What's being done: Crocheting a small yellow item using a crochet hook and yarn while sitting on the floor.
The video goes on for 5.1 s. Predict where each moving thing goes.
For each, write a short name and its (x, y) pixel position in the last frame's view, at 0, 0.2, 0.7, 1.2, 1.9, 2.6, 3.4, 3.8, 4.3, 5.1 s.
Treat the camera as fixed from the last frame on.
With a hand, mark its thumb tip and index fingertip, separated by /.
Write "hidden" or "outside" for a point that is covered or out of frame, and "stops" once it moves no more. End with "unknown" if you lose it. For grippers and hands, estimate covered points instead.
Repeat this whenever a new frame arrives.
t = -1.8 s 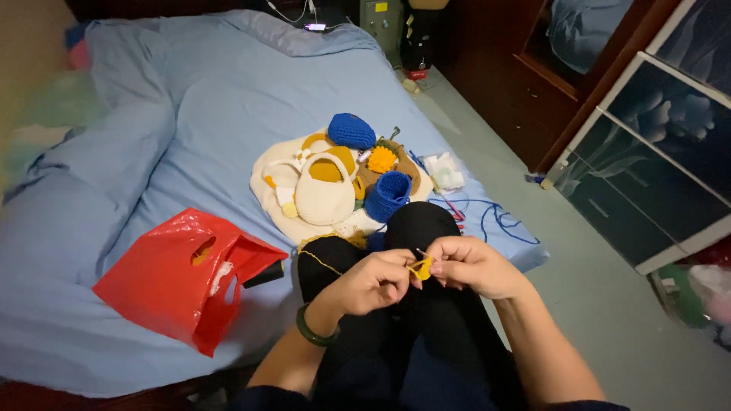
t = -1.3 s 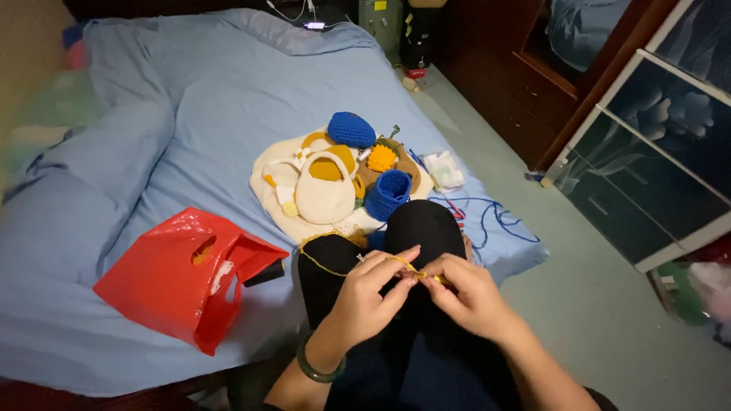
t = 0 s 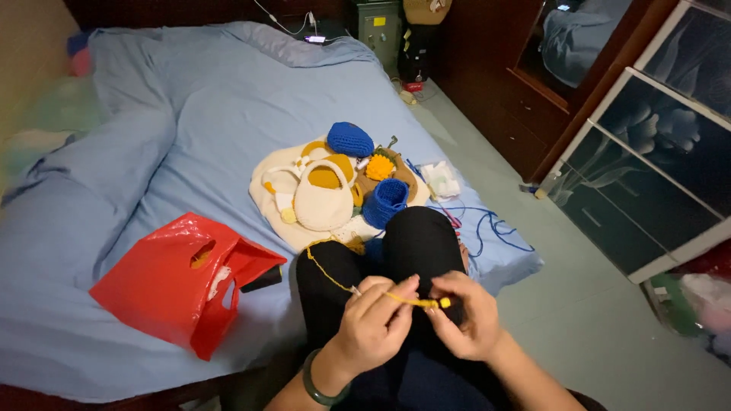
yellow crochet piece with yarn: (427, 304) (423, 293) (416, 293) (415, 292) (416, 295) (421, 295) (420, 302) stops
yellow-handled crochet hook: (444, 303) (440, 295) (435, 299) (433, 294) (432, 299) (433, 303) (442, 316) (445, 329) (450, 326) (450, 320)
left hand: (408, 303)/(415, 278) (407, 300)/(410, 273) (416, 311)/(416, 264) (409, 304)/(413, 261) (417, 305)/(422, 267) (418, 305)/(415, 260) (416, 312)/(424, 272) (419, 313)/(425, 273) (419, 314)/(429, 281) (420, 323)/(430, 277)
right hand: (434, 312)/(438, 285) (437, 305)/(428, 292) (433, 310)/(426, 295) (441, 295)/(425, 288) (437, 303)/(419, 291) (437, 310)/(436, 282) (449, 321)/(439, 298) (444, 316)/(425, 296) (449, 310)/(434, 292) (451, 313)/(438, 297)

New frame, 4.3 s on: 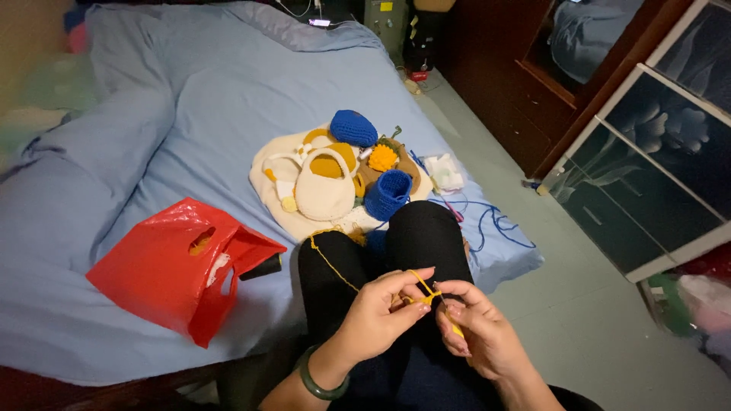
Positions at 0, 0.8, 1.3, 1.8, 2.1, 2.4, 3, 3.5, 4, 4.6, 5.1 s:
yellow-handled crochet hook: (453, 323) (453, 317) (450, 314) (442, 302) (443, 302) (443, 307) (437, 301) stops
left hand: (423, 311)/(434, 277) (424, 319)/(435, 273) (421, 306)/(432, 271) (417, 302)/(427, 272) (419, 304)/(426, 269) (416, 300)/(427, 271) (415, 297)/(425, 269) (419, 302)/(426, 268) stops
right hand: (452, 307)/(437, 289) (454, 309)/(442, 293) (453, 310)/(441, 293) (453, 310)/(438, 296) (453, 309)/(439, 297) (453, 315)/(436, 301) (460, 320)/(438, 300) (461, 320)/(440, 298) (461, 324)/(440, 301) (458, 322)/(440, 299) (454, 321)/(438, 297)

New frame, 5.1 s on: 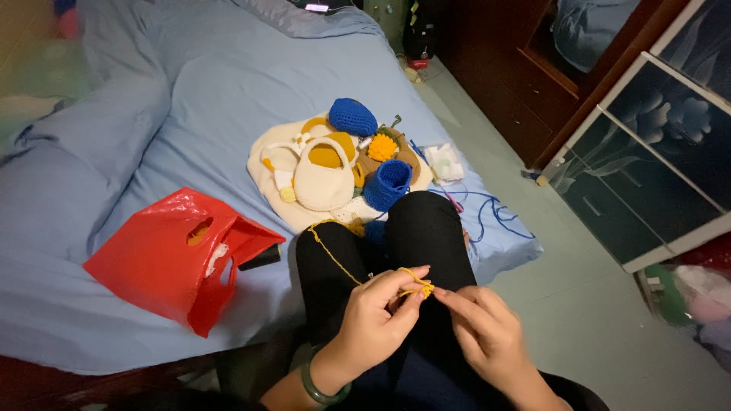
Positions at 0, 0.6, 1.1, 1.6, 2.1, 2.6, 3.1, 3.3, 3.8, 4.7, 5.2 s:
yellow-handled crochet hook: (437, 295) (447, 301) (444, 298) (447, 300) (444, 299) (447, 309) (447, 308) (445, 308) (445, 309) (436, 300) (437, 299)
left hand: (419, 299)/(427, 275) (421, 299)/(428, 266) (425, 296)/(421, 253) (422, 299)/(413, 247) (414, 303)/(414, 248) (417, 305)/(426, 261) (427, 305)/(430, 261) (425, 306)/(432, 266) (422, 311)/(439, 271) (415, 298)/(425, 263) (416, 296)/(424, 261)

